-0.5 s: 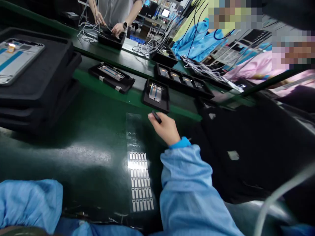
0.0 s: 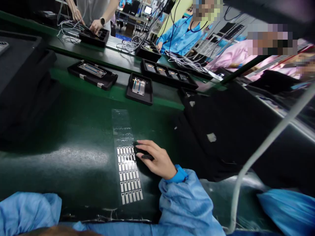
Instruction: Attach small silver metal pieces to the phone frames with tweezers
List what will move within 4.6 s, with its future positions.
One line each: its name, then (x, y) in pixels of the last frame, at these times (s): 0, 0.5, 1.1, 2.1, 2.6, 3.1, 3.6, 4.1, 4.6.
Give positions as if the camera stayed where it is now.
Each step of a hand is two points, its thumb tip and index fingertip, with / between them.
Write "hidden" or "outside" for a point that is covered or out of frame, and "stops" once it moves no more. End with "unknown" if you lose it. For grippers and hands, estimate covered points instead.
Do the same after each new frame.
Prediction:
black tweezers: (146, 157) (139, 151) (139, 154) (143, 153) (140, 158) (141, 161) (154, 162) (149, 148) (168, 141)
clear sheet of silver metal pieces: (127, 163) (127, 163) (129, 163) (130, 174) (129, 176) (130, 182) (131, 166) (135, 169) (143, 160)
right hand: (139, 154)/(136, 147) (132, 156)/(130, 142) (129, 152)/(129, 150) (131, 150)/(129, 156) (129, 154)/(131, 161) (129, 158)/(130, 164) (139, 166)/(136, 155) (141, 145)/(138, 140) (168, 133)/(155, 143)

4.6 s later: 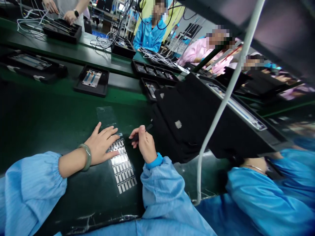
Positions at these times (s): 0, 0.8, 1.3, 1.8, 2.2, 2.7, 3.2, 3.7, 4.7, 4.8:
black tweezers: (141, 132) (137, 132) (139, 131) (156, 126) (152, 126) (117, 135) (91, 136) (93, 122) (88, 130) (88, 130)
black tray with phone frame: (92, 80) (92, 80) (92, 80) (83, 77) (82, 84) (76, 162) (73, 167) stops
small silver metal piece: hidden hidden (125, 138) (138, 120) (133, 119) (93, 143) (67, 150) (75, 126) (70, 137) (70, 137)
left hand: (120, 153)/(119, 137) (118, 157)/(122, 149) (120, 156)/(125, 149) (89, 94)/(92, 92) (79, 97)/(82, 99) (81, 210)/(85, 204) (66, 151)/(66, 162) (66, 145)/(68, 134) (65, 154)/(67, 143) (65, 154)/(67, 143)
right hand: (139, 125)/(131, 136) (129, 125)/(129, 136) (135, 122)/(134, 132) (151, 121)/(149, 120) (147, 121)/(145, 121) (105, 133)/(107, 130) (74, 137)/(77, 133) (82, 119)/(86, 120) (74, 130)/(77, 133) (75, 130)/(77, 133)

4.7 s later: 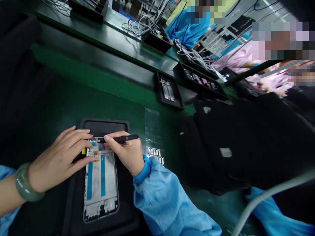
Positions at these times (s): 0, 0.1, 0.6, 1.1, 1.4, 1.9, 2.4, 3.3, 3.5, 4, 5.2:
black tweezers: (119, 139) (119, 139) (119, 140) (118, 146) (128, 134) (118, 128) (116, 130) (113, 129) (109, 131) (114, 131) (106, 129)
left hand: (91, 159)/(93, 146) (91, 159)/(93, 146) (90, 159)/(94, 146) (91, 155)/(98, 145) (91, 154)/(98, 145) (91, 155)/(98, 143) (92, 156)/(98, 142) (92, 155)/(97, 142) (93, 155)/(97, 143) (95, 166)/(98, 142) (95, 165)/(98, 142)
right hand: (105, 136)/(106, 138) (106, 136)/(105, 139) (105, 137)/(105, 139) (103, 142)/(102, 141) (110, 131)/(112, 132) (104, 131)/(107, 126) (102, 133)/(103, 129) (101, 132)/(100, 128) (99, 134)/(95, 130) (101, 134)/(103, 131) (96, 133)/(95, 130)

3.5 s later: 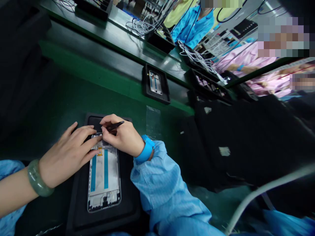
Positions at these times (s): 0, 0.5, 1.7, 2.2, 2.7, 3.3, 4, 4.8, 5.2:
black tweezers: (113, 127) (118, 127) (110, 125) (106, 133) (118, 121) (125, 133) (118, 143) (117, 119) (137, 66)
black tray with phone frame: (105, 174) (105, 174) (105, 174) (105, 174) (105, 174) (105, 174) (105, 174) (104, 171) (106, 65)
black tray with phone frame: (156, 84) (156, 84) (156, 84) (156, 84) (156, 84) (156, 84) (156, 84) (156, 84) (146, 76)
left hand: (97, 150)/(101, 138) (99, 160)/(102, 138) (99, 160)/(101, 137) (99, 160)/(100, 139) (97, 158)/(102, 139) (98, 159)/(102, 138) (99, 160)/(102, 138) (98, 159)/(102, 138) (77, 126)/(77, 107)
right hand: (103, 129)/(100, 126) (106, 129)/(108, 127) (101, 128)/(99, 125) (100, 132)/(96, 131) (119, 123)/(116, 116) (109, 133)/(111, 131) (107, 141)/(104, 141) (120, 121)/(117, 117) (134, 70)/(136, 75)

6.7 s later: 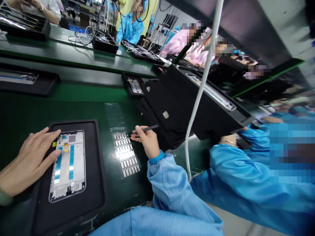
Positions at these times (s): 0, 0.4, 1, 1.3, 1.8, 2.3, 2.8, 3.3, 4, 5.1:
black tweezers: (145, 130) (140, 129) (135, 129) (136, 128) (115, 114) (89, 116) (86, 117) (85, 118) (82, 123) (81, 125)
small silver metal piece: hidden hidden hidden (122, 135) (94, 125) (73, 132) (72, 131) (73, 133) (70, 138) (70, 138)
left hand: (56, 149)/(60, 132) (117, 167)/(121, 149) (124, 159)/(126, 145) (124, 157)/(126, 146) (98, 129)/(97, 136) (77, 134)/(73, 145) (67, 153)/(68, 138) (67, 156)/(70, 144) (66, 158)/(69, 146) (66, 158)/(69, 147)
right hand: (137, 125)/(136, 129) (130, 127)/(132, 131) (126, 126)/(128, 131) (128, 124)/(129, 128) (103, 110)/(104, 112) (74, 116)/(76, 115) (73, 116)/(77, 118) (71, 119)/(76, 122) (68, 125)/(74, 125) (66, 126)/(72, 127)

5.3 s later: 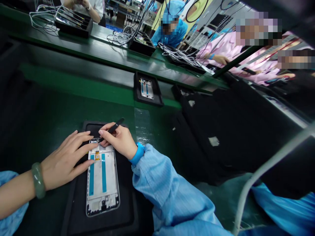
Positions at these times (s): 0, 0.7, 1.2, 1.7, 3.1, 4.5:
black tweezers: (111, 130) (117, 121) (115, 126) (112, 129) (106, 132) (108, 130)
right hand: (98, 131)/(100, 130) (106, 121)/(106, 120) (102, 127)/(102, 123) (99, 131)/(99, 127) (97, 133)/(93, 131) (96, 132)/(96, 128)

